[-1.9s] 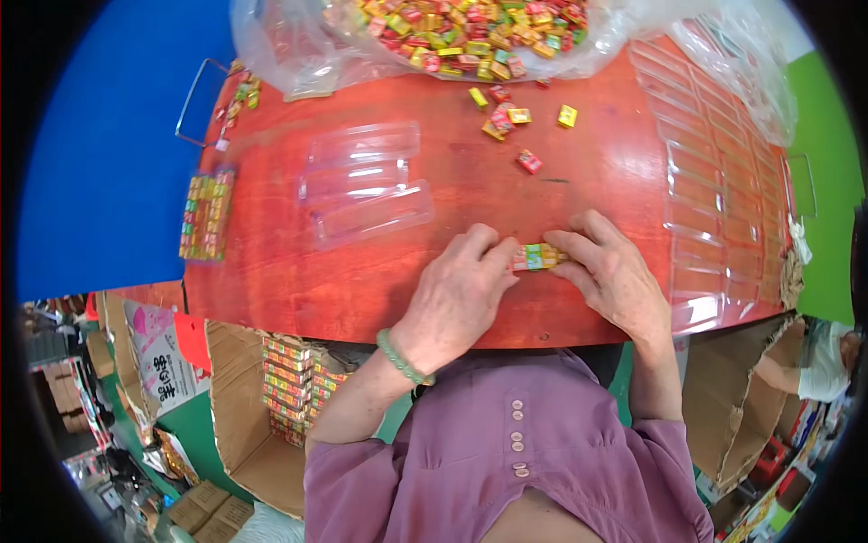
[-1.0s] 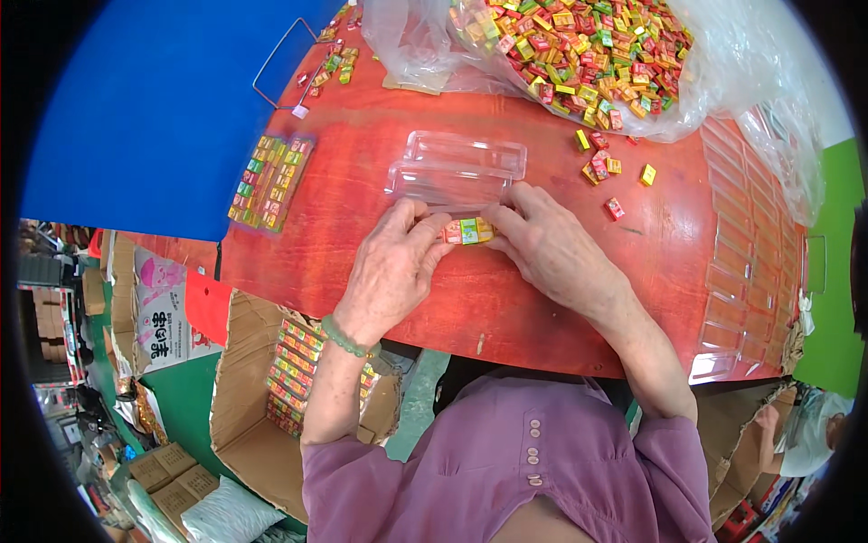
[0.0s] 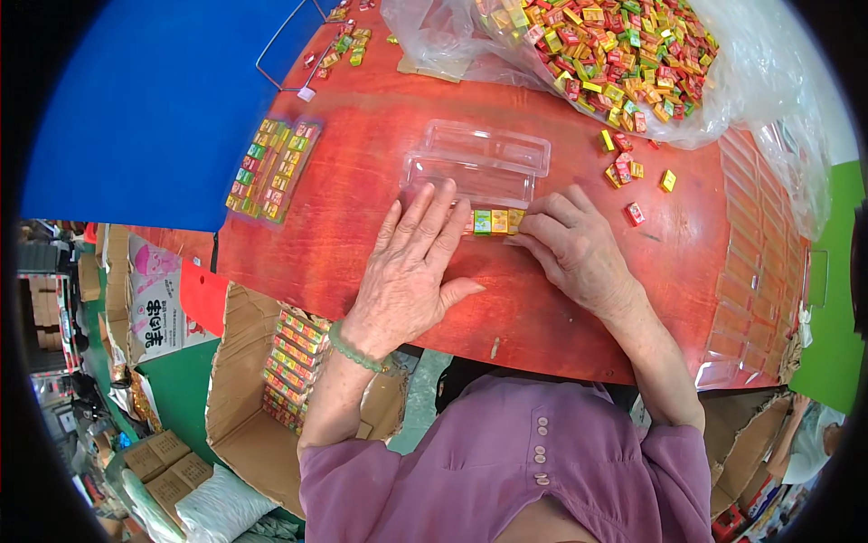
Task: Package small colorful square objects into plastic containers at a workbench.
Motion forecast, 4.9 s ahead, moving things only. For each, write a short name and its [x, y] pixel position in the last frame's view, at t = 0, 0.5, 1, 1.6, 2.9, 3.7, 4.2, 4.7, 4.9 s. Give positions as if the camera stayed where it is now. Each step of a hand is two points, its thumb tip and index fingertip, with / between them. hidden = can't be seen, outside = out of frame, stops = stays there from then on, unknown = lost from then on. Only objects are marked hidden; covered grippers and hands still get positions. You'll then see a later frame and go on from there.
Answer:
clear plastic tray: [469, 221] [472, 218] [474, 219] [473, 219] [249, 158] [258, 162] stops
row of colorful wrapped squares: [479, 221] [477, 218] [474, 218] [476, 217] [247, 158] [258, 162] stops
left hand: [473, 286]/[463, 200] [479, 297]/[466, 203] [482, 292]/[470, 202] [479, 291]/[466, 199] [282, 187]/[256, 167] [437, 204]/[416, 150] [557, 198]/[583, 158] [605, 271]/[611, 238] [592, 263]/[597, 237]
right hand: [521, 246]/[522, 227] [499, 304]/[487, 217] unknown

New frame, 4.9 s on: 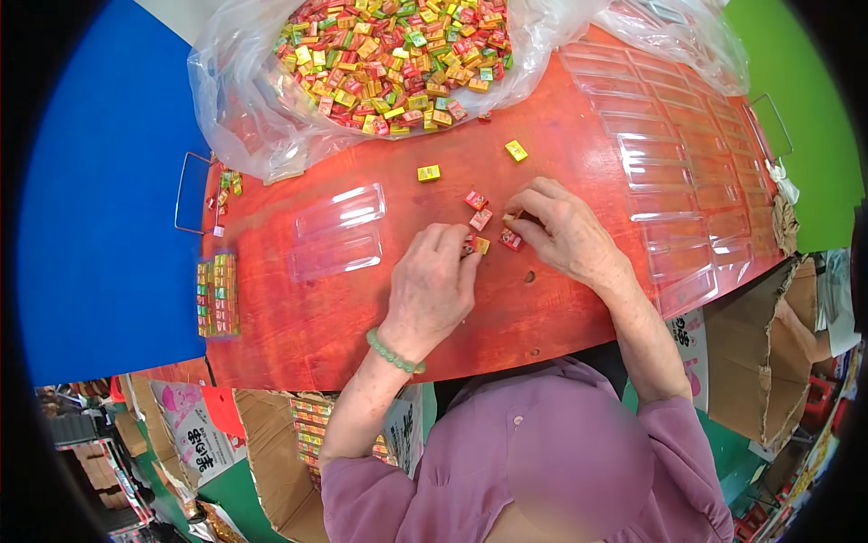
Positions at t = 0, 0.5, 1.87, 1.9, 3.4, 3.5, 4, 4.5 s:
row of red and yellow wrapped squares: [477, 246] [472, 245] [487, 253] [487, 252] [488, 254] [487, 252] [490, 254] [510, 250]
yellow wrapped square: [515, 151] [515, 151] [515, 151] [515, 151] [515, 154] [513, 150] [525, 219] [513, 251]
left hand: [474, 260]/[464, 235] [481, 262]/[460, 236] [473, 272]/[470, 241] [474, 272]/[471, 240] [477, 273]/[471, 243] [476, 272]/[469, 240] [477, 275]/[476, 239] [488, 266]/[484, 239]
right hand: [514, 227]/[512, 211] [530, 244]/[510, 216] [483, 197]/[496, 184] [483, 194]/[496, 181] [535, 160]/[528, 137] [532, 165]/[521, 136] [548, 228]/[536, 204] [549, 268]/[528, 231]

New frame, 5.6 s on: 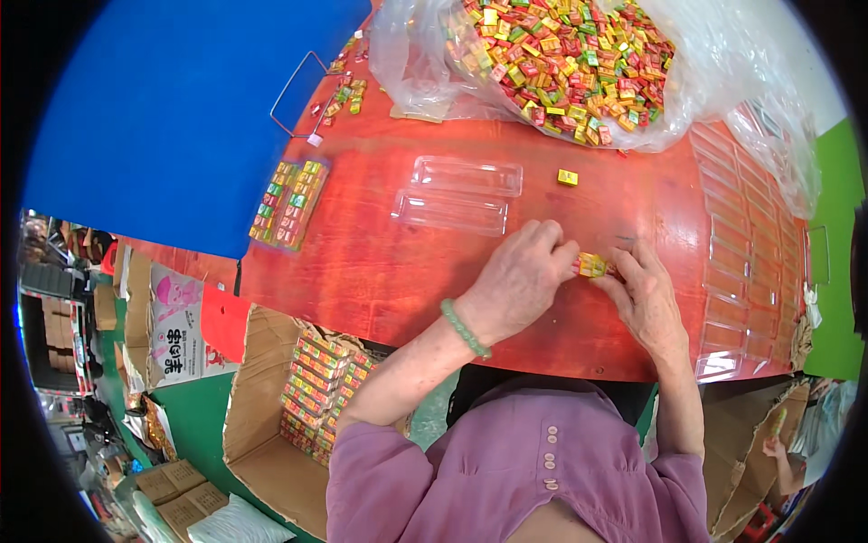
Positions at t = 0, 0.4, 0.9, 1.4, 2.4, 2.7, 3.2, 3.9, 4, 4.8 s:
clear plastic tray: [450, 212] [450, 212] [444, 209] [440, 211] [329, 234] [293, 197] [298, 195] [305, 187] [288, 197] [293, 201]
row of red and yellow wrapped squares: [587, 265] [455, 214] [444, 209] [445, 211] [330, 234] [293, 197] [298, 195] [305, 187] [288, 198] [293, 201]
yellow wrapped square: [594, 266] [470, 215] [467, 212] [464, 213] hidden hidden hidden hidden hidden hidden
left hand: [568, 274]/[572, 249] [437, 225]/[440, 197] [428, 224]/[422, 188] [425, 246]/[415, 200] [330, 260]/[310, 244] [293, 217]/[272, 213] [320, 212]/[266, 195] [312, 212]/[271, 196] [296, 217]/[251, 202] [550, 136]/[543, 108]
right hand: [600, 281]/[606, 254] [474, 230]/[479, 206] [469, 235]/[478, 210] [491, 272]/[492, 218] [488, 270]/[472, 249] [491, 269]/[476, 249] [503, 257]/[491, 235] [521, 233]/[514, 214] [529, 213]/[524, 192] [569, 128]/[571, 113]

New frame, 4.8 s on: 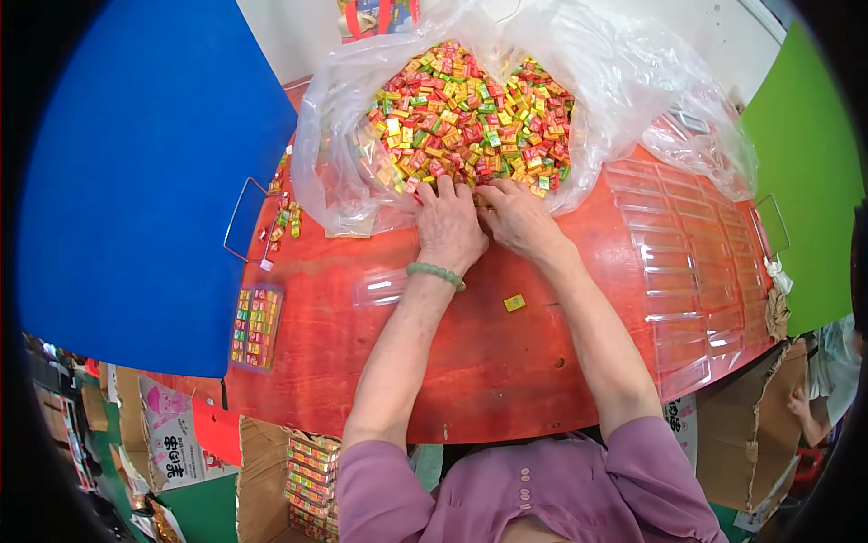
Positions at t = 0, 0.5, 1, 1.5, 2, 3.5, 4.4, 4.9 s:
left hand: [470, 222]/[459, 197] [490, 250]/[488, 230] [485, 290]/[482, 284] [478, 322]/[472, 317] [437, 342]/[434, 330] [469, 348]/[461, 331] [490, 346]/[485, 326] [480, 357]/[477, 337]
right hand: [484, 211]/[484, 196] [503, 256]/[499, 230] [514, 299]/[513, 279] [539, 312]/[540, 298] [564, 301]/[563, 293] [547, 334]/[544, 312] [538, 342]/[533, 327] [540, 372]/[529, 357]

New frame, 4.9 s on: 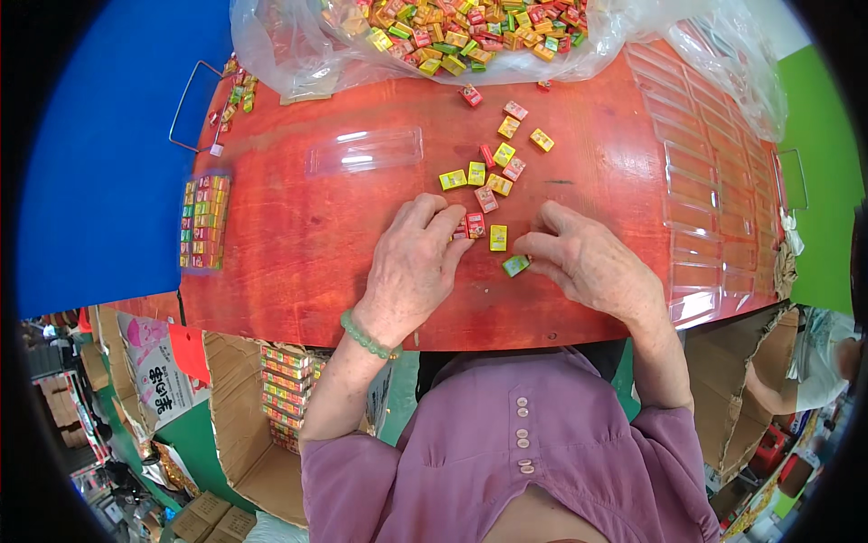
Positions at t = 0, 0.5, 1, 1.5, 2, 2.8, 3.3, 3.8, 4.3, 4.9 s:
row of colorful wrapped squares: hidden hidden hidden [466, 270] [438, 236] [452, 237] [380, 182] [355, 152] [362, 147] [362, 145]
left hand: [465, 242]/[461, 216] [445, 288]/[439, 260] [453, 293]/[451, 257] [471, 291]/[472, 256] [448, 257]/[435, 221] [447, 260]/[442, 225] [371, 205]/[367, 173] [354, 171]/[353, 139] [377, 195]/[352, 132] [378, 197]/[361, 136]
right hand: [538, 268]/[525, 247] [494, 284]/[494, 257] [524, 253]/[522, 226] [497, 252]/[505, 216] [501, 229]/[488, 194] [475, 241]/[470, 214] [406, 187]/[401, 159] [379, 164]/[386, 136] [410, 205]/[408, 138] [408, 212]/[405, 138]

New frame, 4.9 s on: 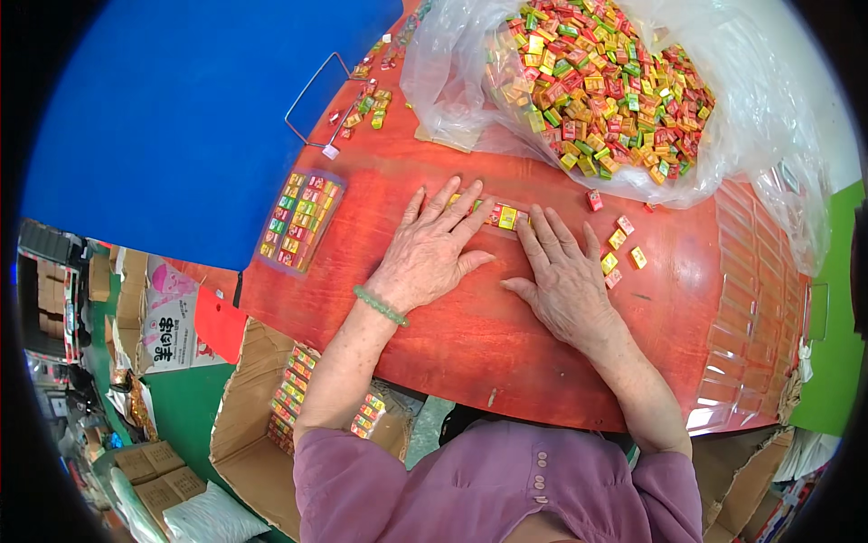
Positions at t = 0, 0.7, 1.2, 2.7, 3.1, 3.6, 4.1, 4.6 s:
clear plastic tray: [488, 212] [443, 242] [377, 236] [353, 247] stops
row of colorful wrapped squares: [492, 213] [450, 241] [379, 224] [353, 247] stops
left hand: [483, 261]/[486, 200] [454, 265]/[435, 225] [410, 263]/[402, 230] [484, 392]/[486, 365] [498, 367]/[496, 355] [469, 418]/[451, 425] [474, 357]/[474, 340] [489, 395]/[480, 394]
right hand: [507, 284]/[526, 217] [510, 304]/[509, 250] [518, 297]/[520, 255] [575, 442]/[578, 431] [602, 393]/[613, 374] [599, 441]/[602, 444] [618, 414]/[621, 405] [697, 428]/[717, 406]

